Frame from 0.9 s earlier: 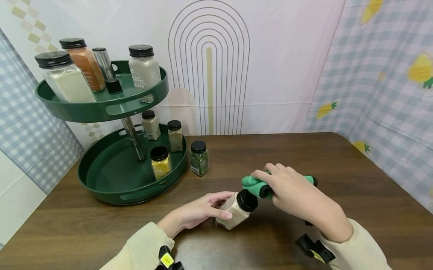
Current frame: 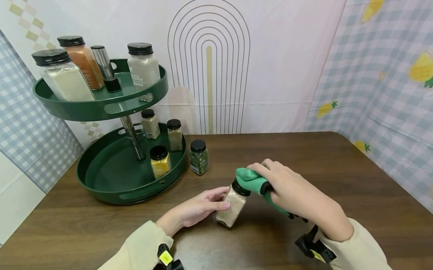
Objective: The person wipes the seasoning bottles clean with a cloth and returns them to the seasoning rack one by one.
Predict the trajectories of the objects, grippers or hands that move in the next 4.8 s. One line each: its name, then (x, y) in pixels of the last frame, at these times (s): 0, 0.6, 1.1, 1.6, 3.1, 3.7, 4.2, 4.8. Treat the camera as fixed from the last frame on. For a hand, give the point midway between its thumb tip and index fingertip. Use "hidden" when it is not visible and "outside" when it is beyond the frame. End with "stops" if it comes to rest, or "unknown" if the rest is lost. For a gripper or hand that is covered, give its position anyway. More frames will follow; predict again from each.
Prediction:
glass seasoning bottle of beige powder with black lid: (233, 205) (232, 207) (233, 203) (232, 205) (225, 189) (219, 194) (220, 184) (222, 189)
green cloth with black trim: (254, 181) (249, 184) (264, 185) (247, 181) (256, 177) (234, 189) (243, 199) (252, 188)
left hand: (236, 195) (235, 195) (236, 196) (235, 196) (223, 181) (223, 185) (219, 178) (219, 178)
right hand: (259, 176) (258, 176) (273, 179) (256, 174) (263, 169) (242, 184) (250, 193) (260, 183)

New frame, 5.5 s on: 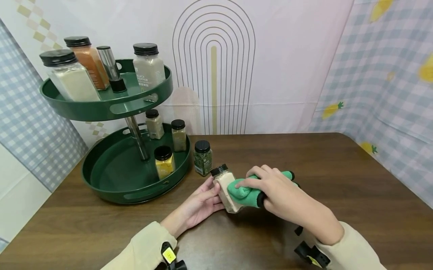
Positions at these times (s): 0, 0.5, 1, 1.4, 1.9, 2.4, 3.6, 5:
glass seasoning bottle of beige powder with black lid: (225, 188) (230, 190) (233, 197) (230, 192) (233, 193) (238, 207) (232, 199) (224, 187)
green cloth with black trim: (248, 194) (263, 198) (251, 184) (258, 199) (259, 187) (242, 188) (245, 186) (255, 213)
left hand: (224, 178) (225, 178) (229, 183) (227, 181) (226, 181) (229, 186) (226, 179) (221, 176)
right hand: (255, 187) (268, 191) (259, 179) (266, 193) (265, 180) (251, 184) (255, 182) (260, 206)

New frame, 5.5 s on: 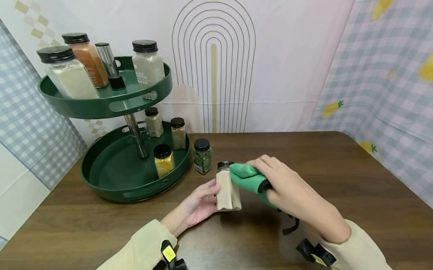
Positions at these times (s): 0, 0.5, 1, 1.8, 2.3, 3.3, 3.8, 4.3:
glass seasoning bottle of beige powder with black lid: (227, 189) (235, 201) (227, 185) (234, 199) (226, 185) (232, 197) (230, 187) (232, 197)
green cloth with black trim: (250, 178) (243, 181) (246, 198) (251, 186) (248, 200) (249, 186) (259, 224) (246, 177)
left hand: (227, 182) (230, 186) (229, 183) (232, 188) (229, 182) (229, 188) (229, 185) (230, 190)
right hand: (257, 174) (253, 178) (255, 192) (260, 183) (258, 195) (257, 182) (263, 213) (257, 173)

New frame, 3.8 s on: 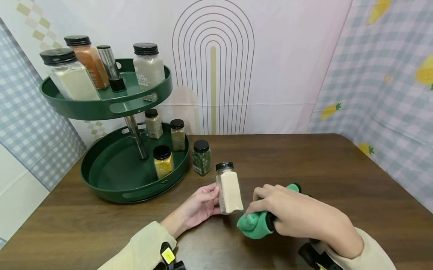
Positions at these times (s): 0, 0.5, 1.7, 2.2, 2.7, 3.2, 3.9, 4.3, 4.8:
glass seasoning bottle of beige powder with black lid: (229, 188) (231, 198) (227, 184) (235, 206) (227, 189) (229, 188) (230, 207) (224, 182) (221, 189)
green cloth with black trim: (258, 224) (245, 178) (256, 212) (242, 183) (243, 196) (252, 219) (238, 185) (242, 210) (248, 187)
right hand: (262, 214) (255, 174) (264, 207) (254, 178) (252, 191) (257, 212) (248, 183) (249, 205) (255, 182)

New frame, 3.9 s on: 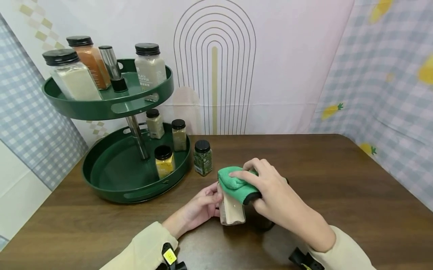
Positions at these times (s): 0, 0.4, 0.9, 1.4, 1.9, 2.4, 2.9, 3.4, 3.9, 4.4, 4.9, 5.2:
glass seasoning bottle of beige powder with black lid: (231, 207) (225, 182) (222, 189) (231, 207) (233, 210) (226, 184) (232, 198) (226, 192) (230, 188) (232, 197) (230, 200) (221, 182)
green cloth with black trim: (239, 185) (244, 211) (250, 188) (240, 183) (239, 186) (242, 211) (247, 181) (246, 190) (257, 220) (246, 178) (243, 184) (243, 194)
left hand: (229, 189) (223, 181) (222, 181) (229, 187) (231, 192) (224, 182) (228, 183) (226, 182) (225, 182) (227, 183) (228, 182) (223, 180)
right hand: (249, 184) (251, 205) (257, 182) (254, 180) (249, 184) (252, 205) (255, 178) (252, 187) (262, 209) (256, 173) (256, 182) (255, 190)

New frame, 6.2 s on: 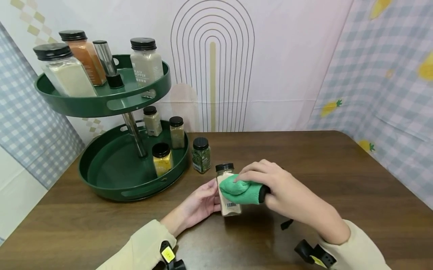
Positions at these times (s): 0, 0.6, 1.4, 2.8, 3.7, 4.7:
glass seasoning bottle of beige powder with black lid: (227, 187) (232, 201) (230, 190) (221, 181) (233, 206) (229, 192)
green cloth with black trim: (244, 191) (240, 185) (259, 206) (245, 209) (239, 185) (247, 176)
left hand: (227, 180) (226, 182) (224, 181) (219, 173) (228, 181) (224, 181)
right hand: (256, 184) (251, 180) (265, 198) (253, 203) (249, 183) (257, 174)

